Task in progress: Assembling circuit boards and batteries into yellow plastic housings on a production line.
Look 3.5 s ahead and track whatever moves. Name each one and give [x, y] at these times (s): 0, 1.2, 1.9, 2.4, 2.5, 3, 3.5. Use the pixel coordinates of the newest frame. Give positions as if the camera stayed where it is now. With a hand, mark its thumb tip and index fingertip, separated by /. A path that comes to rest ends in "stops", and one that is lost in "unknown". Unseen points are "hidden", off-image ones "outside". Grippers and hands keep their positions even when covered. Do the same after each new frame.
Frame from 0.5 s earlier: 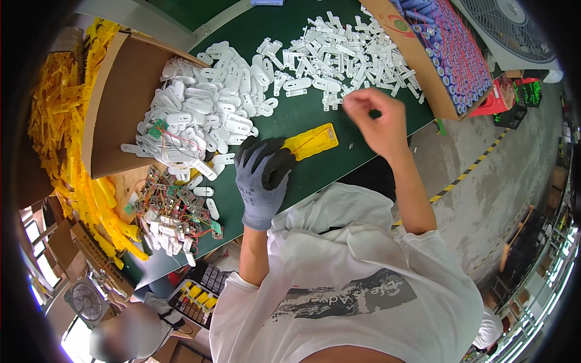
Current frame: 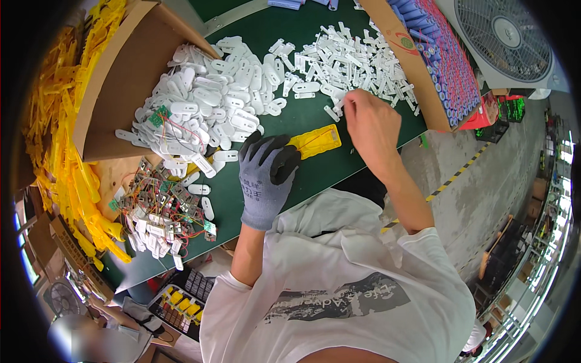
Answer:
purple battery with wire leads: [284, 5] [284, 5] [296, 98] [336, 164] [336, 164] [339, 150] [310, 144]
small white plastic insert: [345, 100] hidden hidden hidden [335, 130] [332, 130] hidden
right hand: [349, 103]/[352, 105] [303, 50]/[306, 47] [313, 75]/[313, 72] [330, 108]/[320, 100] [327, 100]/[319, 91] [358, 151]/[350, 142] [324, 146]/[319, 133]

